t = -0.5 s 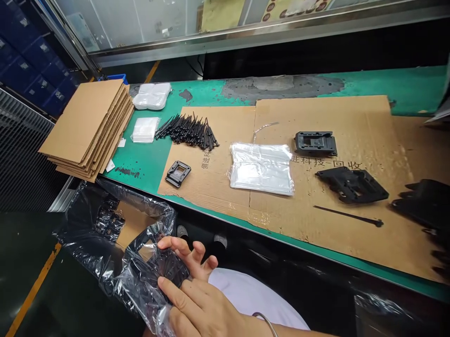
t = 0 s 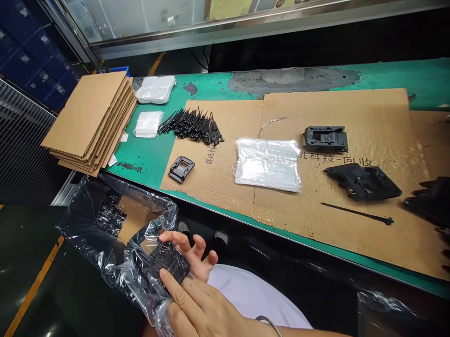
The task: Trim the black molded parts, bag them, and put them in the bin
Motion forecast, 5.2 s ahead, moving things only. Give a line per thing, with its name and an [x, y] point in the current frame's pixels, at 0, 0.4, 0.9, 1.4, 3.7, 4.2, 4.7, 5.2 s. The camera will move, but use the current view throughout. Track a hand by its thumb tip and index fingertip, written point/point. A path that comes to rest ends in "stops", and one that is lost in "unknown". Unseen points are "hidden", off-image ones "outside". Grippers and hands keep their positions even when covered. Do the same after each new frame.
black molded part in clear bag: [153, 264] [153, 262] [146, 262] [178, 264] hidden hidden hidden hidden
black molded part: hidden hidden hidden hidden hidden [297, 237] [282, 196] [309, 194]
thin black trimming tool: [358, 213] [358, 213] [358, 213] [358, 213] [358, 213] [349, 212] [297, 208] [289, 226]
left hand: [155, 241]/[170, 235] [154, 242]/[171, 229] [144, 237]/[153, 234] [168, 251]/[173, 245] unknown
right hand: [178, 307]/[175, 310] [176, 307]/[175, 310] [184, 289]/[172, 292] [167, 241]/[178, 252] unknown

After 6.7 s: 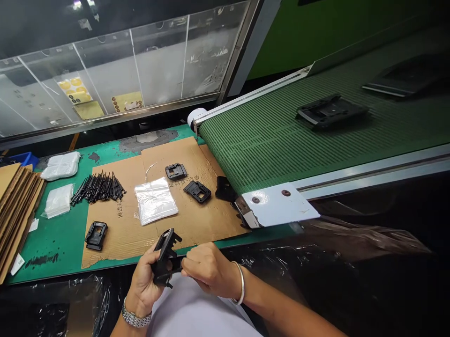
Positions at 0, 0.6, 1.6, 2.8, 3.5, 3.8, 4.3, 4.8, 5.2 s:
black molded part: [165, 257] [167, 260] [167, 287] [181, 231] [167, 253] [164, 251] [164, 259] [146, 254] [145, 256]
thin black trimming tool: [178, 271] [181, 250] hidden hidden [181, 253] [186, 252] [183, 238] [199, 218] [203, 217]
left hand: [166, 253]/[165, 244] [166, 248]/[161, 232] [155, 259]/[160, 251] [171, 223]/[178, 217] [166, 236]/[167, 229] [159, 233]/[157, 220] [158, 238]/[158, 221] [157, 243]/[164, 229] [155, 241]/[162, 231]
right hand: [181, 269]/[193, 279] [184, 251]/[188, 264] [197, 295]/[210, 304] [187, 252]/[189, 244] [184, 257]/[190, 267] [192, 259]/[193, 272] [187, 238]/[192, 252] [202, 220]/[202, 223] [192, 225]/[188, 220]

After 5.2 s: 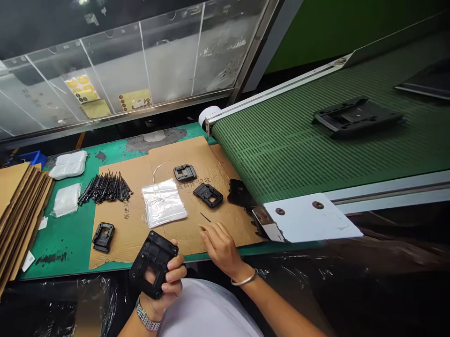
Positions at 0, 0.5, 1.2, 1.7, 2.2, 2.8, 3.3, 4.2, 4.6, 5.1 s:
black molded part: [153, 265] [160, 247] [176, 236] stops
left hand: [165, 252]/[172, 241] [164, 254]/[166, 251] [145, 215]/[143, 212] [151, 202]/[148, 197] [146, 196]/[141, 189] [143, 183]/[145, 182] [147, 211]/[148, 206] [150, 210]/[153, 204] [148, 213]/[152, 210] [155, 211]/[158, 205]
right hand: [204, 234]/[199, 228] [161, 254]/[158, 245] [153, 220]/[154, 214] [168, 195]/[159, 184] [168, 182]/[165, 181] [162, 194]/[162, 195] [156, 211]/[156, 213] [161, 208]/[158, 210] [156, 209]/[162, 213] [150, 197]/[151, 204]

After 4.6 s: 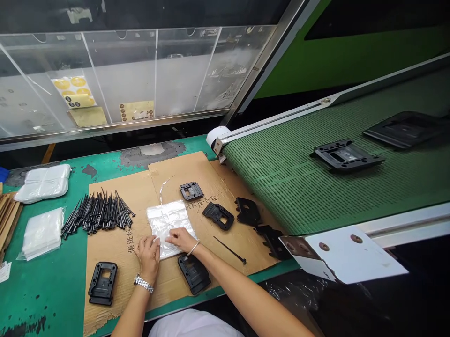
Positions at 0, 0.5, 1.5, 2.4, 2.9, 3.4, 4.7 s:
black molded part: [193, 272] [193, 272] [193, 272] [193, 272] [193, 272] hidden [207, 315]
clear plastic bag: [169, 227] [169, 224] [223, 334] [226, 328] [204, 295] [174, 289] [198, 289]
left hand: [157, 245]/[161, 240] [165, 242]/[167, 232] [202, 306]/[204, 308] [215, 331]/[202, 324] [189, 310]/[185, 289] [163, 296]/[164, 285] [191, 287]/[188, 279]
right hand: [165, 238]/[173, 243] [164, 229]/[165, 237] [234, 319]/[238, 322] [236, 320]/[254, 329] [202, 315]/[200, 314] unknown

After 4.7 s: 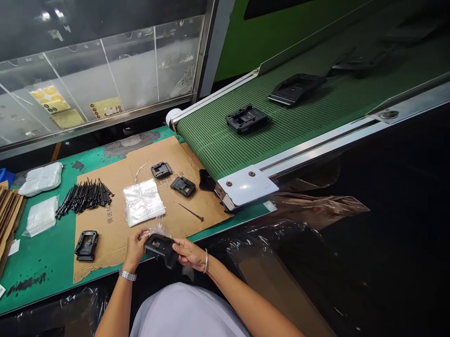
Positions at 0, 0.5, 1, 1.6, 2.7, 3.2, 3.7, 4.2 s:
black molded part: [161, 249] [153, 232] [155, 237] [175, 221] [176, 243] [156, 220] [195, 242] [282, 296]
clear plastic bag: [156, 234] [153, 230] [161, 233] [183, 224] [187, 246] [166, 230] [199, 256] [293, 302]
left hand: [149, 231]/[151, 229] [163, 239]/[166, 238] [187, 248]/[190, 252] [181, 249]/[191, 240] [173, 231]/[174, 235] [158, 220]/[157, 215] [204, 241]/[205, 239] [296, 294]/[288, 284]
right hand: [172, 246]/[171, 250] [165, 238]/[165, 237] [173, 237]/[170, 216] [189, 230]/[190, 211] [210, 243]/[209, 241] [181, 265]/[179, 272] [201, 272]/[201, 273] [323, 323]/[309, 311]

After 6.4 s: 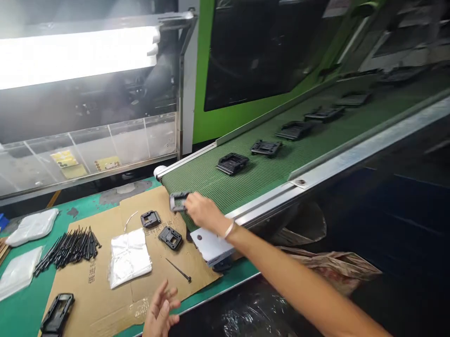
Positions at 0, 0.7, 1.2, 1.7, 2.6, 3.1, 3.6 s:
black molded part: [181, 201] [112, 289] [109, 282] [117, 302] [121, 298] [126, 321] [117, 328]
thin black trimming tool: [179, 270] [166, 267] [114, 295] [132, 280] [135, 304] [133, 277] [125, 299]
left hand: [166, 298]/[168, 286] [112, 287]/[109, 286] [106, 280]/[106, 277] [115, 295]/[115, 297] [123, 280]/[125, 273] [123, 298]/[121, 275] [116, 308]/[116, 293]
right hand: [190, 207]/[187, 211] [164, 269]/[165, 276] [110, 290]/[116, 303] [129, 275]/[137, 289] [133, 296]/[141, 310] [135, 271]/[143, 285] [125, 292]/[137, 302]

